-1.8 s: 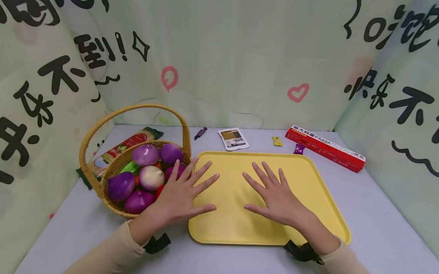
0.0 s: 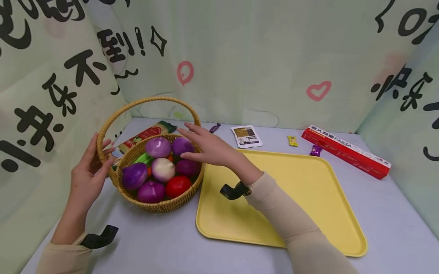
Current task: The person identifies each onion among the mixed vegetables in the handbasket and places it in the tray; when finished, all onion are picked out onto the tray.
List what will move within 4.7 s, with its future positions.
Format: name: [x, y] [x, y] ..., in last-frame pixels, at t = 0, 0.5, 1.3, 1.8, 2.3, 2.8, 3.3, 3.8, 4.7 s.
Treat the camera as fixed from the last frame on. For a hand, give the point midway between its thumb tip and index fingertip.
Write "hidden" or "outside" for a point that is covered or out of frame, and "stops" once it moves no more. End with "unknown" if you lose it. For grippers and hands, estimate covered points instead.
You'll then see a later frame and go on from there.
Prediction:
purple onion: [182, 147] [182, 147] [180, 150] [180, 152] [180, 151] [182, 143] [198, 137] [210, 135] [223, 146]
right hand: [187, 143] [179, 147] [183, 151] [183, 153] [184, 150] [188, 147] [202, 144] [215, 140] [232, 147]

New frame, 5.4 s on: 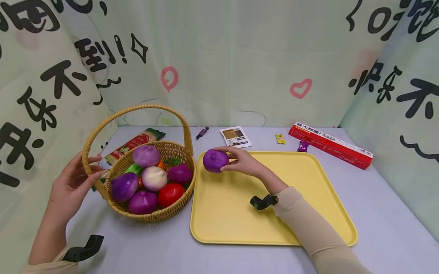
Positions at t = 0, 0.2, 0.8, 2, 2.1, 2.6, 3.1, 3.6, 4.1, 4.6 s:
right hand: [224, 159] [224, 161] [226, 162] [227, 160] [228, 160] [231, 157] [231, 155] [231, 153] [228, 151] [223, 152]

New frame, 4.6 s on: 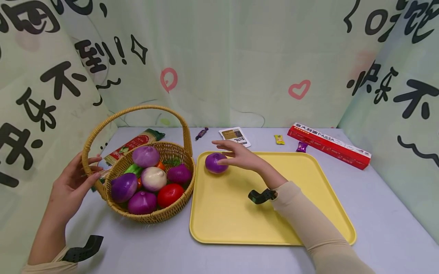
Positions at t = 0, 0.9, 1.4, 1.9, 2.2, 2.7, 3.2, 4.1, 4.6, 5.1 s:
light purple onion: [145, 157] [145, 157] [145, 157] [145, 157] [145, 157] [144, 156] [144, 156] [145, 151] [151, 154] [161, 156]
right hand: [222, 152] [199, 154] [176, 153] [156, 149] [151, 150] [150, 152] [150, 153] [150, 150] [156, 153] [166, 156]

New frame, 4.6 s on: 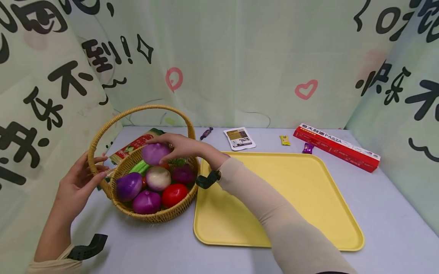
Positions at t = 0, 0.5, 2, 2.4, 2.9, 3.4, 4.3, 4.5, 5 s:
light purple onion: [156, 154] [166, 157] [225, 146] [239, 145] [248, 145] [254, 149] [255, 162] [256, 164] [256, 166]
right hand: [161, 153] [171, 156] [229, 146] [242, 144] [252, 144] [258, 148] [258, 160] [258, 162] [260, 158]

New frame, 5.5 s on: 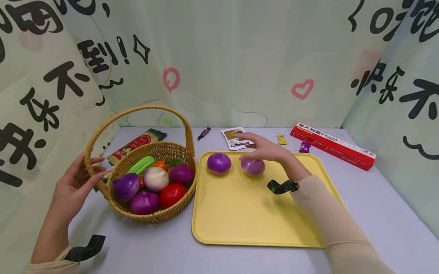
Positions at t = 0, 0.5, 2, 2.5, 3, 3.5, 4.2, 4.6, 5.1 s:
dark purple onion: [126, 187] [126, 187] [126, 187] [126, 187] [126, 187] [124, 189] [123, 184] [123, 181] [129, 178]
right hand: [241, 147] [214, 148] [147, 170] [138, 172] [128, 179] [127, 190] [126, 185] [127, 181] [131, 177]

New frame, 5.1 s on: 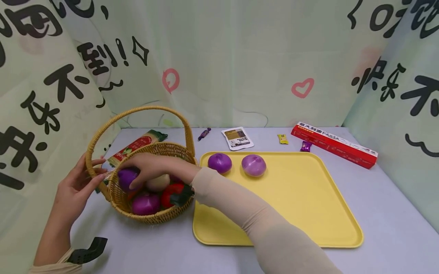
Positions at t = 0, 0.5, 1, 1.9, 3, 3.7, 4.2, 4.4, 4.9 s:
dark purple onion: [130, 179] [138, 172] [148, 169] [175, 163] [209, 155] [230, 150] [243, 148] [247, 149] [259, 145]
right hand: [132, 179] [140, 170] [151, 166] [177, 162] [211, 155] [233, 150] [246, 148] [250, 148] [263, 144]

